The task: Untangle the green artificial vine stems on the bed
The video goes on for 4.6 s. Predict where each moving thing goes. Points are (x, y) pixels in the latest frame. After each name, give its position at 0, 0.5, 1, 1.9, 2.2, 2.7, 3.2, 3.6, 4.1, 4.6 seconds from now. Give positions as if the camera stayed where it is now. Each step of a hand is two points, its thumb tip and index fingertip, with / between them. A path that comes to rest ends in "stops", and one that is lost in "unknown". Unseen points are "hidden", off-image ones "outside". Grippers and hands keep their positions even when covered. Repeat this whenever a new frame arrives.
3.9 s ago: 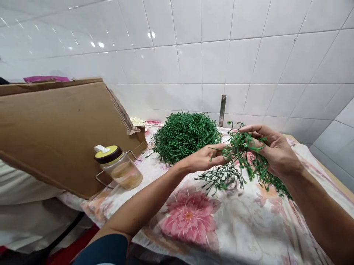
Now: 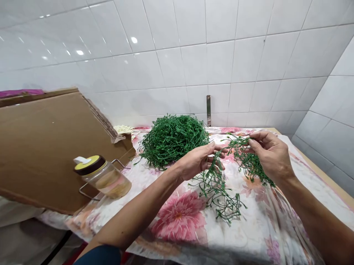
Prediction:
small bunch of green artificial vine stems: (220, 163) (227, 165) (224, 161) (212, 160) (209, 153) (209, 157) (213, 158) (217, 162) stops
left hand: (217, 146)/(226, 153) (237, 162)/(235, 162) (226, 145)/(224, 151) (232, 148)/(228, 151) (229, 128)/(228, 134) (226, 137)/(227, 140) (239, 140)/(233, 147) (243, 144)/(239, 148) (241, 138)/(239, 143) (240, 137)/(239, 140)
right hand: (248, 139)/(250, 138) (241, 131)/(244, 131) (237, 140)/(236, 139) (243, 131)/(238, 132) (240, 129)/(236, 131) (240, 134)/(238, 137) (243, 134)/(247, 141) (246, 132)/(245, 135) (241, 131)/(239, 133) (252, 125)/(251, 128)

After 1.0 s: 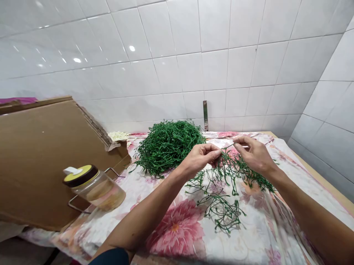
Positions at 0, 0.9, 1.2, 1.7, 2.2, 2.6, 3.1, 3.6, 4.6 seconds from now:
small bunch of green artificial vine stems: (221, 168) (209, 167) (206, 160) (207, 163) (210, 165) (215, 169) stops
left hand: (223, 151)/(221, 157) (229, 154)/(225, 157) (225, 135)/(225, 140) (223, 143)/(224, 146) (235, 146)/(230, 153) (239, 150)/(236, 154) (237, 144)/(236, 148) (237, 143)/(236, 146) (238, 140)/(237, 143)
right hand: (235, 145)/(233, 144) (240, 137)/(235, 138) (236, 135)/(232, 137) (237, 140)/(235, 142) (240, 140)/(244, 147) (243, 137)/(241, 140) (238, 137)/(236, 139) (248, 131)/(247, 133) (244, 136)/(242, 138)

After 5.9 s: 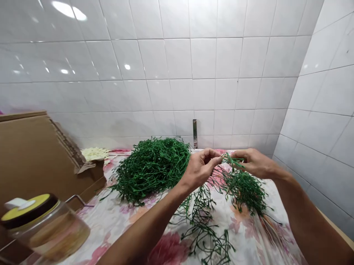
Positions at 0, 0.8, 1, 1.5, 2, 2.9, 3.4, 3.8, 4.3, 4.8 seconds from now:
small bunch of green artificial vine stems: (205, 190) (201, 196) (201, 196) (198, 198) (198, 195) (198, 194) (200, 197) (205, 200) (210, 203) (211, 206)
left hand: (223, 158)/(220, 161) (220, 161)/(221, 161) (220, 161)/(223, 159) (224, 163)/(225, 163) (225, 165)/(226, 167) (223, 171)/(220, 175) (229, 167)/(226, 171) (234, 176)/(232, 176) (236, 179)/(236, 182) (234, 178)/(236, 181)
right hand: (233, 163)/(231, 165) (230, 160)/(230, 161) (228, 162)/(227, 163) (229, 161)/(226, 162) (231, 162)/(224, 163) (229, 169)/(227, 174) (253, 159)/(254, 162) (249, 171)/(247, 172) (240, 179)/(236, 176) (238, 178)/(238, 178)

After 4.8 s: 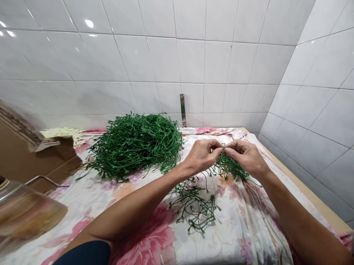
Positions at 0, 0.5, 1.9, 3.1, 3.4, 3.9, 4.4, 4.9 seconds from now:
small bunch of green artificial vine stems: (197, 177) (196, 175) (189, 172) (192, 176) stops
left hand: (221, 150)/(223, 153) (220, 150)/(221, 153) (219, 145)/(219, 144) (219, 152)/(222, 150) (220, 152)/(219, 154) (222, 153)/(218, 157) stops
right hand: (225, 150)/(225, 151) (224, 150)/(224, 151) (238, 140)/(238, 140) (224, 152)/(225, 156) (225, 149)/(226, 153) (224, 153)/(220, 149) (225, 154)/(222, 152) (221, 157)/(221, 159)

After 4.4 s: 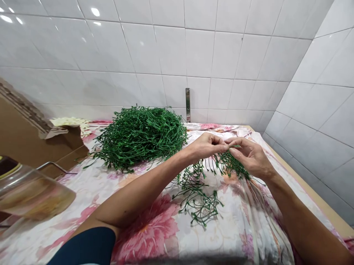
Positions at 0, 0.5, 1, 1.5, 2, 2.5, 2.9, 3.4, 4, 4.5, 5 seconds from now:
left hand: (232, 148)/(223, 154) (225, 150)/(223, 154) (223, 148)/(223, 152) (222, 149)/(222, 152) (222, 147)/(223, 148) (226, 141)/(220, 147) (225, 139)/(220, 142) (228, 145)/(224, 148) (228, 147)/(225, 150) (223, 148)/(222, 151) (222, 148)/(221, 152)
right hand: (231, 150)/(228, 149) (227, 153)/(226, 155) (228, 150)/(227, 155) (225, 150)/(226, 154) (236, 147)/(236, 150) (242, 139)/(241, 143) (240, 141)/(240, 141) (231, 146)/(229, 144) (230, 147)/(230, 147) (228, 149)/(227, 150) (227, 149)/(227, 151)

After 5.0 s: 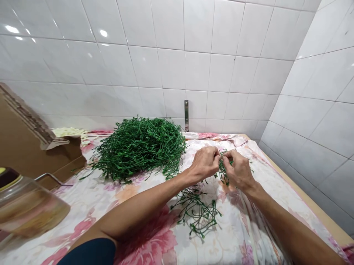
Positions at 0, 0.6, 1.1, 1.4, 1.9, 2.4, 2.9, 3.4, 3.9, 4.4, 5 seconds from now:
small bunch of green artificial vine stems: (199, 182) (198, 181) (196, 177) (196, 178) (197, 178) (198, 179) (198, 177) (198, 178) (198, 179) (198, 179) (193, 177)
left hand: (219, 157)/(219, 161) (224, 156)/(221, 161) (225, 154)/(223, 154) (225, 155)/(224, 155) (224, 153)/(224, 155) (224, 153)/(222, 154) (227, 152)/(223, 154) (225, 152)/(220, 157) (225, 154)/(219, 160) (224, 155)/(216, 161) (222, 150)/(215, 158)
right hand: (225, 158)/(224, 160) (234, 151)/(234, 154) (235, 150)/(234, 148) (227, 155)/(225, 153) (225, 157)/(222, 154) (223, 159)/(220, 156) (225, 156)/(224, 158) (227, 157)/(226, 159) (227, 156)/(225, 158) (226, 157)/(221, 157) (234, 150)/(232, 149)

